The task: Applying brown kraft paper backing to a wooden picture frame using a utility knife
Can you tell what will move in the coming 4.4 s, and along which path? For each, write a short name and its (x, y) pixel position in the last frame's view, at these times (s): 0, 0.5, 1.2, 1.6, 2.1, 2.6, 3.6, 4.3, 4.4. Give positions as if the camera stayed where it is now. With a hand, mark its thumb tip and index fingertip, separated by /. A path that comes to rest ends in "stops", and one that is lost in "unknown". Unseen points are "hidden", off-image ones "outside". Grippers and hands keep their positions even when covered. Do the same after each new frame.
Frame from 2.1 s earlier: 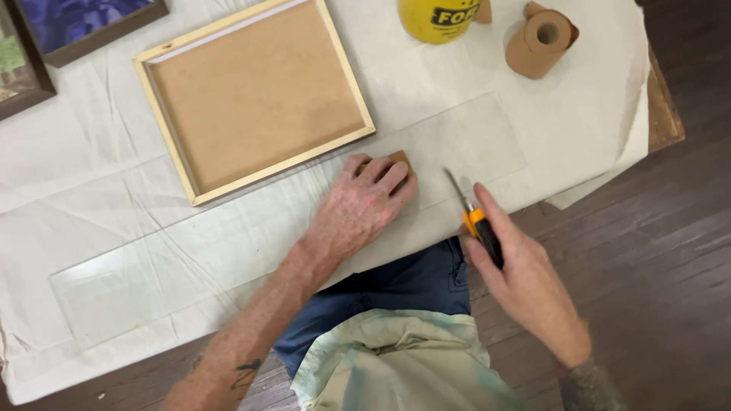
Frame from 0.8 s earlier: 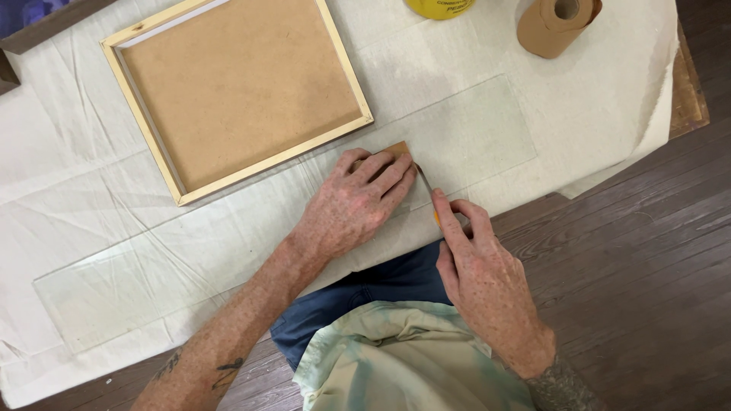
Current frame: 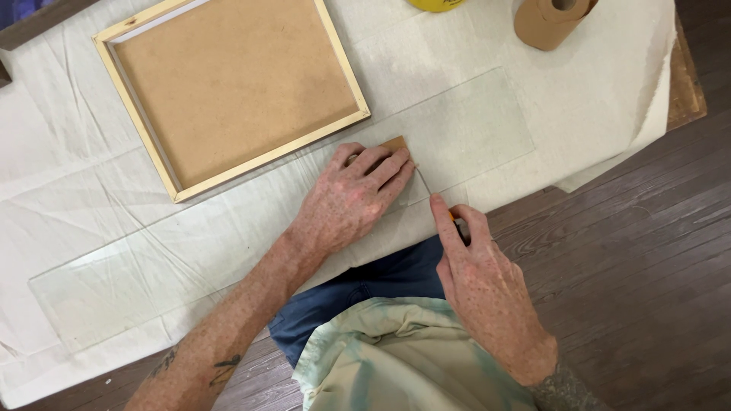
black and orange utility knife: (457, 223) (539, 234) (468, 228) (439, 225) (453, 229) (453, 231) (582, 179) (560, 101) (574, 109)
small kraft paper tape roll: (392, 148) (393, 151) (393, 150) (391, 149) (392, 149) (394, 149) (400, 157) (380, 171) (377, 170)
left hand: (391, 176)/(410, 165) (389, 171)/(403, 170) (390, 179)/(406, 171) (392, 183)/(408, 169) (391, 182)/(409, 169) (392, 184)/(408, 168) (394, 181)/(401, 169) (373, 200)/(382, 143) (372, 201)/(380, 144)
right hand: (448, 257)/(432, 200) (520, 261)/(540, 203) (463, 248)/(462, 195) (438, 247)/(433, 199) (440, 248)/(429, 201) (443, 252)/(430, 206) (580, 191)/(585, 140) (533, 136)/(547, 90) (499, 155)/(502, 123)

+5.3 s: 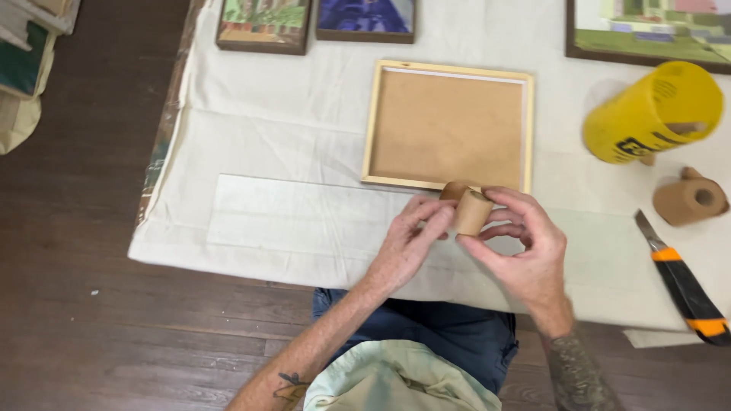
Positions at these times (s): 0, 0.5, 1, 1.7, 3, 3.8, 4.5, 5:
small kraft paper tape roll: (472, 212) (413, 167) (409, 159) (408, 158) (492, 167) (550, 177) stops
left hand: (449, 210)/(458, 202) (387, 178)/(387, 157) (383, 172)/(371, 165) (375, 165)/(373, 164) (372, 183)/(376, 172) (372, 183)/(366, 177) (382, 180)/(372, 174) (381, 180)/(374, 175)
right hand: (462, 237)/(493, 194) (414, 191)/(419, 140) (418, 175)/(407, 137) (418, 176)/(405, 138) (499, 199)/(494, 149) (561, 211)/(524, 176) (540, 213)/(528, 173) (523, 186)/(522, 174)

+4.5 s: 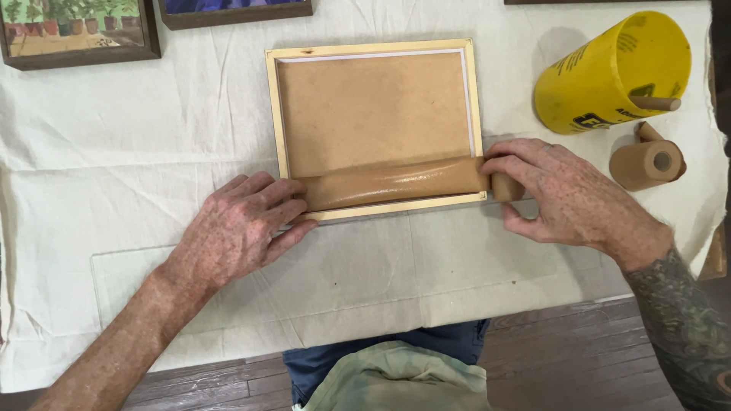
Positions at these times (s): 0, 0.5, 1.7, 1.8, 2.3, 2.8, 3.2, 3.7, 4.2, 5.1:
small kraft paper tape roll: (507, 185) (507, 183) (505, 181) (506, 181) (507, 175) (507, 178) (510, 180) (506, 179) (508, 172) (550, 210)
left hand: (312, 220)/(298, 213) (311, 221)/(301, 212) (306, 218)/(302, 209) (306, 218)/(302, 207) (306, 218)/(304, 207) (306, 219)/(304, 207) (306, 219)/(303, 207) (322, 208)/(296, 214) (463, 175)/(464, 153) (522, 233)/(514, 218)
right hand: (502, 215)/(483, 171) (479, 185)/(476, 171) (478, 186)/(474, 159) (479, 186)/(474, 158) (474, 163)/(474, 158) (478, 187)/(473, 161) (479, 189)/(477, 179) (478, 193)/(470, 154) (486, 186)/(493, 145) (555, 248)/(567, 222)

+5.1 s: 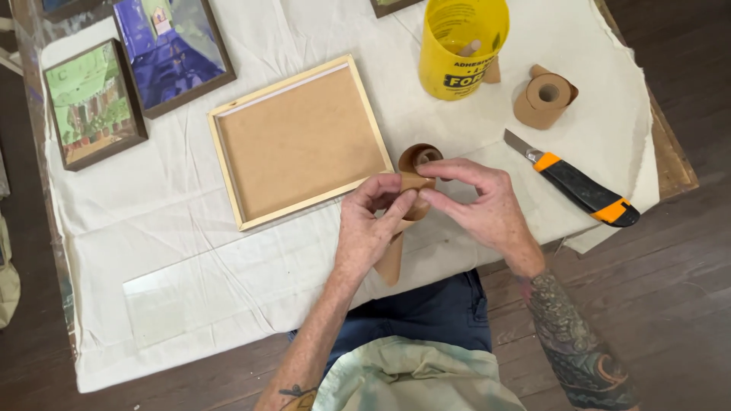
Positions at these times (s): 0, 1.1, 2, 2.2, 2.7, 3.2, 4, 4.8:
left hand: (416, 194)/(409, 183) (404, 157)/(393, 141) (406, 146)/(402, 139) (402, 144)/(402, 139) (405, 144)/(399, 139) (409, 151)/(405, 141) (403, 151)/(404, 146) (401, 154)/(404, 148)
right hand: (419, 194)/(417, 170) (413, 162)/(420, 136) (417, 154)/(425, 137) (415, 155)/(423, 143) (421, 149)/(423, 144) (411, 152)/(414, 144) (420, 152)/(421, 144) (408, 151)/(407, 146)

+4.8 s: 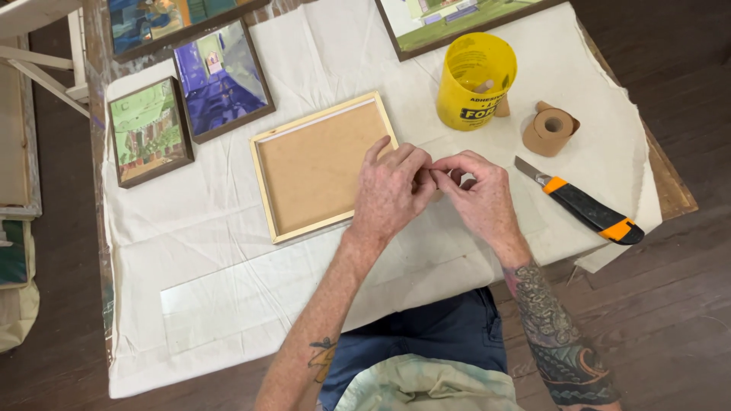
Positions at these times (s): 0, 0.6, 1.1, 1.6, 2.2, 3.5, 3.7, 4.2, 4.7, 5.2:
black and orange utility knife: (583, 205) (583, 205) (583, 205) (575, 201) (513, 208) (476, 181) (480, 179) (476, 176) (483, 176) (477, 177)
small kraft paper tape roll: (434, 186) (423, 181) (429, 182) (425, 181) (421, 184) stops
left hand: (425, 173)/(428, 168) (415, 175)/(414, 172) (421, 183)/(426, 176) (409, 175)/(414, 171) (403, 178)/(417, 176) (422, 189)/(416, 178) (422, 188)/(418, 179) (418, 187)/(420, 183) (416, 189)/(416, 186) (424, 192)/(422, 189)
right hand: (431, 171)/(430, 166) (427, 176)/(427, 171) (427, 180)/(429, 174) (571, 219)/(598, 182) (515, 226)/(517, 193) (487, 195)/(482, 165) (491, 193)/(486, 162) (486, 192)/(482, 158) (493, 193)/(488, 157) (485, 193)/(482, 159)

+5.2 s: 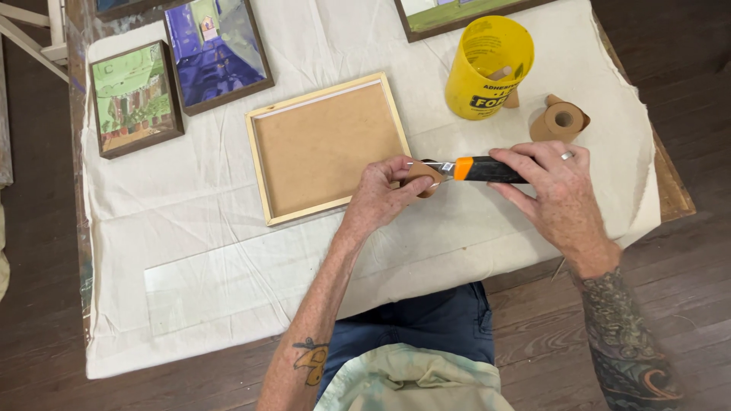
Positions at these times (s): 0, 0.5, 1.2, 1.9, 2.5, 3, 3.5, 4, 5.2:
black and orange utility knife: (487, 169) (549, 162) (588, 180) stops
small kraft paper tape roll: (426, 177) (439, 170) (457, 173) (432, 129) stops
curled kraft paper strip: hidden (410, 183) (384, 195) (345, 233) (312, 246) (321, 281) (340, 300) (357, 279) (416, 270)
left hand: (430, 181)/(428, 178) (427, 183)/(433, 174) (383, 165)/(403, 163) (341, 209)/(356, 198) (306, 231)/(302, 224) (300, 245)/(316, 245) (337, 258)/(339, 247) (338, 236)/(331, 246) (423, 409)/(414, 384)
right hand: (494, 186)/(494, 151) (546, 181)/(562, 147) (471, 207)/(479, 168) (425, 150)/(434, 115) (329, 236)/(323, 220) (340, 249)/(335, 231) (353, 278)/(349, 264) (368, 289)/(367, 270) (403, 228)/(397, 198)

